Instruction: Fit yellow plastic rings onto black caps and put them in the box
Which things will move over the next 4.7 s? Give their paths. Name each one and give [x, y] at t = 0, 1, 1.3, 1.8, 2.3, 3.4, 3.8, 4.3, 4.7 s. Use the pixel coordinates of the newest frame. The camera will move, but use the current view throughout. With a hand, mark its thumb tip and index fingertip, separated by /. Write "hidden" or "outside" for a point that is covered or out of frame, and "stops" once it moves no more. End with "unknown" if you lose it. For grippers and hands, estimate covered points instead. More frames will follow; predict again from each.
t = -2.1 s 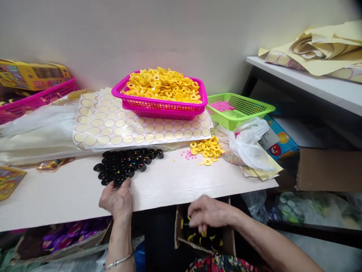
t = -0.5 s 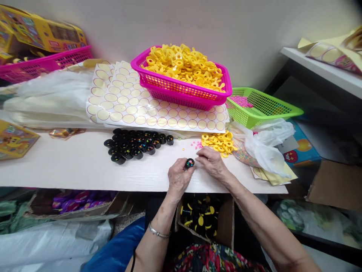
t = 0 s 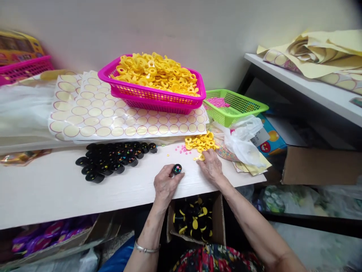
black cap: [177, 168] [175, 170] [176, 169] [175, 173] [176, 169] [204, 206] hidden hidden hidden
yellow plastic ring: [201, 157] [175, 167] [176, 167] [175, 170] [176, 167] [204, 203] [214, 211] [209, 212] [208, 214]
left hand: [182, 173]/[177, 167] [164, 168]/[167, 165] [172, 167]/[174, 167] [174, 164]/[175, 165] [175, 161]/[175, 166] [208, 216]/[207, 195] [220, 225]/[221, 209] [214, 224]/[217, 213] [212, 225]/[216, 216]
right hand: [199, 161]/[201, 157] [176, 171]/[177, 169] [175, 170]/[176, 170] [176, 162]/[175, 166] [175, 163]/[175, 166] [205, 182]/[197, 194] [219, 222]/[204, 205] [213, 224]/[198, 209] [209, 229]/[198, 212]

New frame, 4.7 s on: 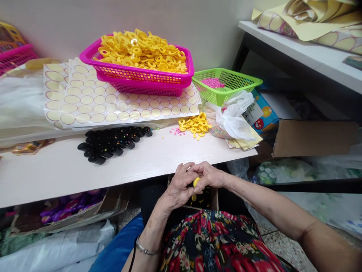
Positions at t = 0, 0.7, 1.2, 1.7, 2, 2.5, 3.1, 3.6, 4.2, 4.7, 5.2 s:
yellow plastic ring: [196, 182] [191, 189] hidden hidden hidden hidden hidden hidden hidden hidden hidden
black cap: [148, 131] [148, 131] [148, 131] [148, 132] [151, 137] [173, 151] stops
left hand: [201, 190]/[204, 184] [190, 198]/[194, 193] [172, 168]/[172, 165] [150, 135]/[146, 135] [154, 139]/[151, 138] [176, 155]/[174, 148] [178, 156]/[175, 149] [178, 156]/[176, 149] [178, 155]/[178, 150] [176, 155]/[177, 152] [179, 156]/[174, 147]
right hand: [196, 192]/[188, 182] [199, 142]/[197, 143] [183, 137]/[182, 138] [165, 140]/[163, 143] [173, 149]/[170, 150] [190, 149]/[189, 151] [189, 146]/[189, 148] [187, 147]/[187, 149] [176, 148]/[175, 152] [175, 151]/[172, 153] [183, 126]/[184, 128]

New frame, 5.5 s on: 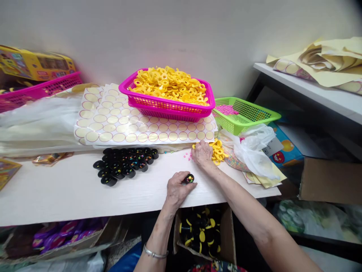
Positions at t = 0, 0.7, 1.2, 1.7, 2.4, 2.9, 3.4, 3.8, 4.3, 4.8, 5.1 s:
black cap: [189, 178] [191, 177] [191, 177] [191, 179] [192, 182] [193, 182] [223, 226] outside hidden hidden hidden
yellow plastic ring: [195, 147] [195, 188] [194, 182] [191, 177] [192, 180] [194, 179] [223, 220] outside outside [240, 263] [232, 243]
left hand: [194, 183]/[191, 174] [192, 188]/[190, 183] [189, 183]/[186, 178] [189, 175]/[190, 175] [191, 173]/[190, 175] [195, 179]/[194, 176] [227, 231]/[224, 216] outside/[256, 265] outside outside/[247, 263] [241, 257]/[238, 245]
right hand: [194, 148]/[197, 148] [201, 193]/[197, 193] [194, 188]/[193, 184] [191, 182]/[192, 180] [192, 172]/[190, 176] [191, 172]/[191, 177] [244, 238]/[226, 212] outside/[248, 251] outside outside/[229, 255] [231, 263]/[220, 237]

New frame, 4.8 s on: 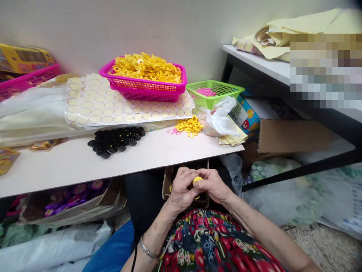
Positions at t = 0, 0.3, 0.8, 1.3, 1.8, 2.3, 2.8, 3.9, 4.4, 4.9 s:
yellow plastic ring: [197, 180] [193, 171] [182, 174] hidden hidden hidden hidden hidden hidden hidden
black cap: [133, 142] [133, 142] [133, 142] [130, 143] [131, 142] [168, 146] stops
left hand: [203, 187]/[202, 180] [198, 176]/[198, 172] [170, 169]/[171, 161] [137, 140]/[133, 144] [139, 138]/[137, 144] [171, 147]/[168, 144] stops
right hand: [195, 187]/[192, 178] [190, 178]/[186, 171] [177, 174]/[181, 178] [177, 166]/[176, 167] [181, 135]/[179, 136] [179, 140]/[177, 143] [171, 140]/[170, 143] [168, 140]/[168, 141] [183, 126]/[181, 126] [183, 124]/[181, 126]

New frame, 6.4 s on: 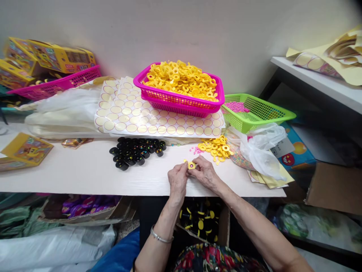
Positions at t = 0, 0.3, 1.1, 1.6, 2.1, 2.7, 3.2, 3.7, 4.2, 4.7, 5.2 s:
black cap: [192, 168] [192, 168] [193, 169] [197, 175] [212, 198] hidden hidden hidden hidden hidden hidden
yellow plastic ring: [192, 165] [192, 165] [193, 165] [197, 173] [212, 196] [216, 202] hidden hidden hidden hidden hidden
black cap: [159, 152] [159, 152] [159, 152] [159, 152] [159, 152] [159, 152] [159, 152] [166, 152] [193, 163] stops
left hand: [188, 163]/[190, 167] [191, 163]/[192, 165] [193, 160]/[191, 165] [203, 180]/[199, 170] [217, 208]/[218, 193] [221, 212]/[226, 208] [167, 158]/[162, 157] [172, 154]/[168, 154] [197, 167]/[194, 163] stops
right hand: [190, 171]/[191, 168] [191, 170]/[191, 169] [193, 161]/[193, 165] [200, 171]/[200, 173] [216, 190]/[207, 191] [219, 215]/[208, 197] unknown

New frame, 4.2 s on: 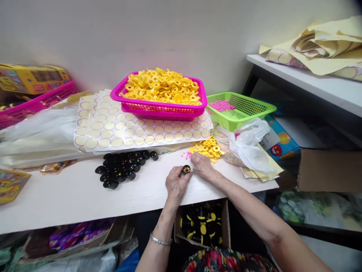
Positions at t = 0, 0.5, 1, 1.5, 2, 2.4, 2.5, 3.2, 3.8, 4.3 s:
yellow plastic ring: hidden hidden hidden hidden hidden hidden [192, 153] [195, 159] [189, 175] [187, 168]
left hand: [190, 172]/[187, 169] [191, 173]/[188, 172] [191, 173]/[188, 171] [190, 173]/[188, 170] [189, 174]/[188, 170] [191, 174]/[188, 172] [190, 174]/[187, 172] [182, 172]/[180, 167] [186, 173]/[186, 173] [184, 165]/[187, 167]
right hand: [195, 162]/[192, 163] [196, 163]/[195, 165] [196, 164]/[196, 166] [189, 167]/[188, 170] [188, 169]/[188, 171] [193, 159]/[191, 159] [196, 157]/[193, 156] [197, 158]/[194, 159] [188, 179]/[186, 175] [186, 172]/[186, 169]

